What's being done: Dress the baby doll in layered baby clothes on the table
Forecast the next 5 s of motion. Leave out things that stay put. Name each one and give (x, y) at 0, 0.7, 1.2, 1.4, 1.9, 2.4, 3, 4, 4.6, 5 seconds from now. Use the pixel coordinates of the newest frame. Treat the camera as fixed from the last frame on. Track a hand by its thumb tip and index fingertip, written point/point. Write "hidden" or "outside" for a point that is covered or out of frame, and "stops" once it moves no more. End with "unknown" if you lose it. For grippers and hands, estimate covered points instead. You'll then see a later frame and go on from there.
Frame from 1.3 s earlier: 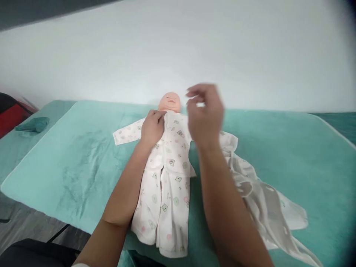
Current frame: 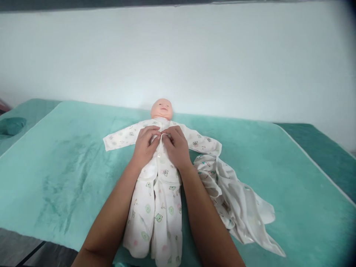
baby doll with white cloth body: (161, 137) (161, 137) (161, 137) (161, 137) (161, 137) (161, 137) (161, 137) (161, 137) (161, 137) (155, 141)
white buttoned baby shirt with pastel print: (162, 154) (161, 154) (160, 153) (161, 153) (162, 153) (161, 154) (153, 149) (193, 149) (187, 152) (192, 141)
left hand: (159, 137)/(162, 136) (160, 150)/(162, 153) (161, 157)/(162, 157) (163, 158)/(163, 157) (166, 157)/(161, 155) (167, 160)/(159, 157) (147, 141)/(141, 140) (139, 134)/(142, 126) (128, 132)/(130, 126) (128, 133)/(131, 126)
right hand: (167, 136)/(162, 135) (166, 141)/(168, 149) (162, 141)/(169, 155) (161, 141)/(166, 155) (162, 141)/(168, 155) (162, 140)/(170, 153) (176, 131)/(180, 149) (202, 145)/(200, 137) (187, 131)/(180, 126) (141, 128)/(140, 127)

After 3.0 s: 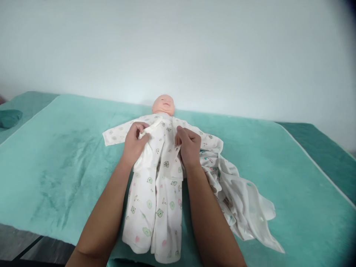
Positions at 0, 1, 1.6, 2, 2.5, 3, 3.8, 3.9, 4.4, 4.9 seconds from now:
baby doll with white cloth body: (162, 133) (162, 133) (162, 133) (156, 137) (159, 137) (161, 139) (165, 141) (162, 142) (163, 136) (169, 136)
white buttoned baby shirt with pastel print: (153, 145) (194, 146) (188, 149) (193, 138) (193, 140) (195, 141) (200, 142) (201, 142) (201, 142) (189, 156)
left hand: (148, 136)/(142, 134) (139, 129)/(143, 121) (127, 127)/(130, 121) (128, 128)/(131, 121) (130, 127)/(132, 121) (127, 126)/(131, 120) (113, 128)/(112, 117) (126, 125)/(127, 117) (135, 127)/(137, 122) (166, 124)/(172, 121)
right hand: (179, 126)/(182, 144) (203, 142)/(202, 133) (188, 127)/(181, 122) (141, 123)/(140, 122) (138, 130)/(140, 128) (141, 124)/(138, 121) (150, 119)/(147, 116) (145, 122)/(144, 121) (178, 121)/(174, 115) (194, 132)/(190, 125)

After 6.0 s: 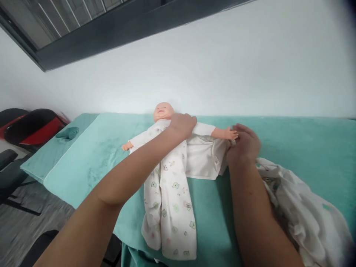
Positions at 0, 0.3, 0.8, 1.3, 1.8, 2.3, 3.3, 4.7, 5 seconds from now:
white baby pants with pastel print: (169, 197) (169, 197) (169, 195) (168, 196) (168, 191) (167, 196) outside hidden outside
left hand: (186, 129)/(190, 124) (192, 137)/(193, 134) (173, 141)/(167, 136) (164, 156)/(158, 159) (151, 170)/(151, 168) (150, 194)/(150, 187) outside unknown

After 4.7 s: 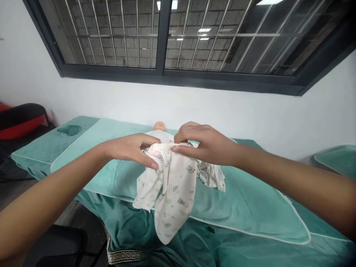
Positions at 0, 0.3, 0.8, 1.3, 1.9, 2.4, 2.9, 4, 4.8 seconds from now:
baby doll with white cloth body: (159, 136) (159, 136) (159, 136) (159, 136) (160, 143) (128, 132) stops
white buttoned baby shirt with pastel print: (178, 146) (178, 146) (178, 146) (178, 146) (178, 146) (178, 146) (162, 147) (164, 139) hidden
white baby pants with pastel print: (170, 182) (167, 170) (157, 153) (142, 163) (136, 170) (136, 170) (136, 168) (158, 152) hidden
left hand: (159, 166)/(160, 159) (156, 150)/(147, 152) (160, 116)/(158, 115) (140, 151)/(137, 147) (156, 144)/(156, 145) (123, 133)/(125, 138) (126, 150)/(135, 145) (157, 134)/(155, 128) unknown
right hand: (173, 149)/(178, 149) (182, 150)/(192, 151) (158, 125)/(162, 126) (146, 140)/(150, 138) (159, 128)/(161, 128) (129, 121)/(129, 119) (155, 131)/(158, 134) (165, 145)/(161, 149) (163, 164)/(161, 165)

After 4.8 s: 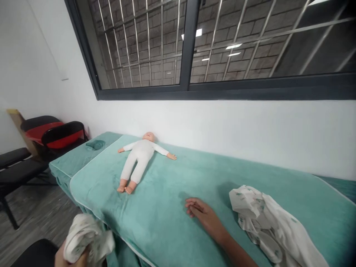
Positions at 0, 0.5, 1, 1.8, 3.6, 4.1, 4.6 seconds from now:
white baby top with teal print: (273, 226) (273, 226) (273, 226) (276, 221) (211, 208) (216, 210) (209, 212)
white baby pants with teal print: hidden hidden hidden hidden (193, 183) (191, 186) outside
right hand: (188, 204)/(184, 203) (189, 208)/(185, 213) (214, 217)/(207, 205) (276, 211)/(272, 206) (233, 206)/(240, 196) (202, 191)/(190, 181) outside

